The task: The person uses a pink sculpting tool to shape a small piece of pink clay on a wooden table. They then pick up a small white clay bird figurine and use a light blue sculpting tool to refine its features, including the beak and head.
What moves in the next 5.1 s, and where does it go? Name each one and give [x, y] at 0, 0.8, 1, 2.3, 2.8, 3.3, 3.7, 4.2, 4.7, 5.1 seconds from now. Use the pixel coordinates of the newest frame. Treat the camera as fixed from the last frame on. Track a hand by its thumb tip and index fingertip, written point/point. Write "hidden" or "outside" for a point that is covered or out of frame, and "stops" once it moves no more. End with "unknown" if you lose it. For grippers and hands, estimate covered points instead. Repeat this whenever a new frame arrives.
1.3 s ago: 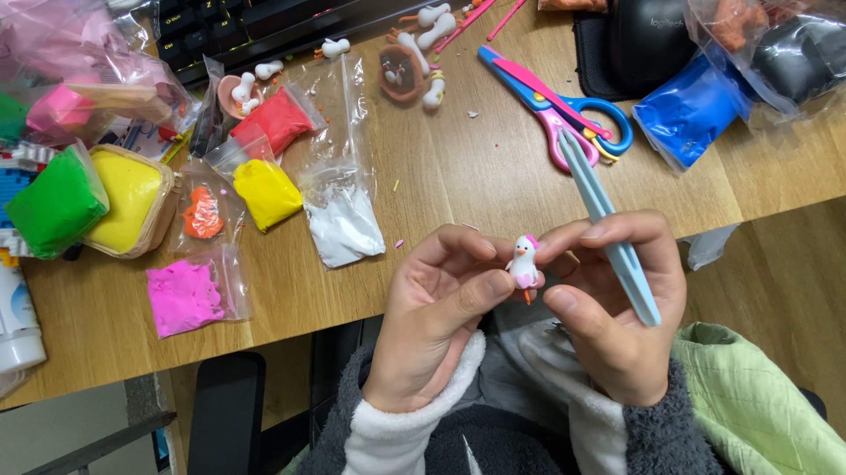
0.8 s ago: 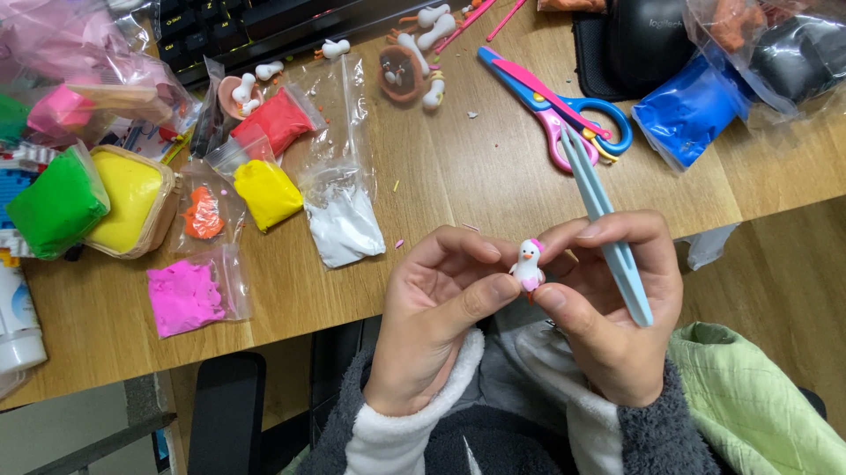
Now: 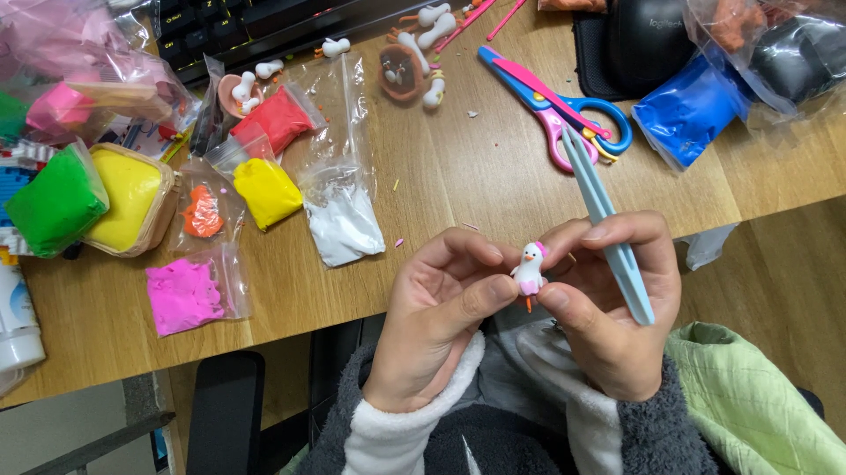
small white clay bird with pink hat: [530, 270] [531, 271] [533, 269] [522, 261] [520, 263] [517, 272] [518, 273] [504, 257] [453, 203] [448, 197]
light blue plastic tweezers: [607, 227] [602, 221] [605, 222] [587, 215] [587, 220] [592, 224] [593, 224] [592, 223] [567, 226] [537, 215]
clear bag of white clay: [342, 218] [342, 218] [342, 218] [342, 218] [342, 218] [342, 218] [342, 218] [342, 218] [334, 207] [318, 200]
left hand: [513, 288]/[492, 261] [512, 287]/[492, 260] [515, 287]/[494, 264] [513, 281]/[489, 253] [504, 280]/[486, 255] [501, 288]/[483, 263] [502, 290]/[484, 264] [481, 270]/[476, 257] [451, 223]/[442, 202] [450, 215]/[444, 186]
right hand: [549, 295]/[593, 244] [555, 299]/[589, 237] [546, 293]/[589, 239] [569, 278]/[569, 223] [557, 291]/[570, 229] [541, 294]/[574, 244] [540, 296]/[575, 243] [544, 293]/[571, 236] [559, 244]/[536, 199] [524, 231]/[514, 192]

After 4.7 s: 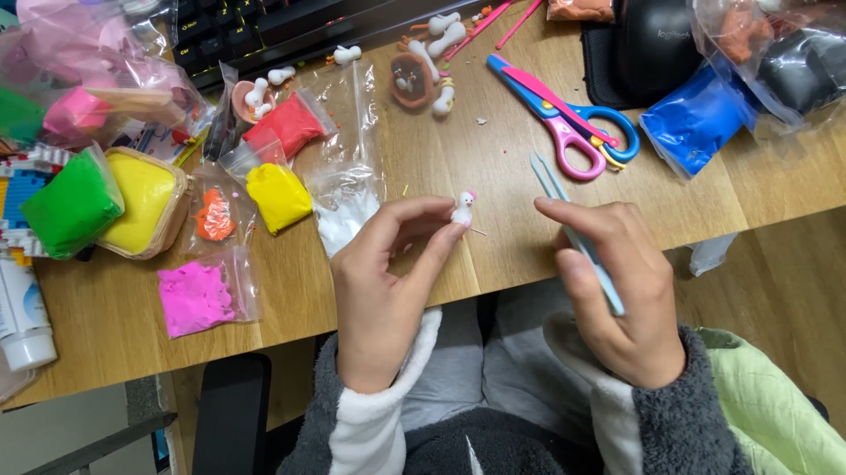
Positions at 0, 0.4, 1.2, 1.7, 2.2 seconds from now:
small white clay bird with pink hat: [464, 210] [459, 204] [452, 201] [442, 206] [442, 206]
light blue plastic tweezers: [576, 234] [546, 222] [524, 196] stops
clear bag of white clay: [346, 212] [330, 205] [323, 206] stops
tiny thin pale stick: [478, 232] [478, 232] [478, 232] [470, 230] [480, 251]
left hand: [462, 230]/[453, 209] [460, 222]/[455, 193] [448, 219]/[443, 195] [427, 223]/[427, 212] [437, 264]/[439, 245]
right hand: [569, 251]/[546, 206] [533, 237]/[524, 199] [502, 238]/[502, 223] [482, 233]/[489, 230] [494, 257]/[496, 252]

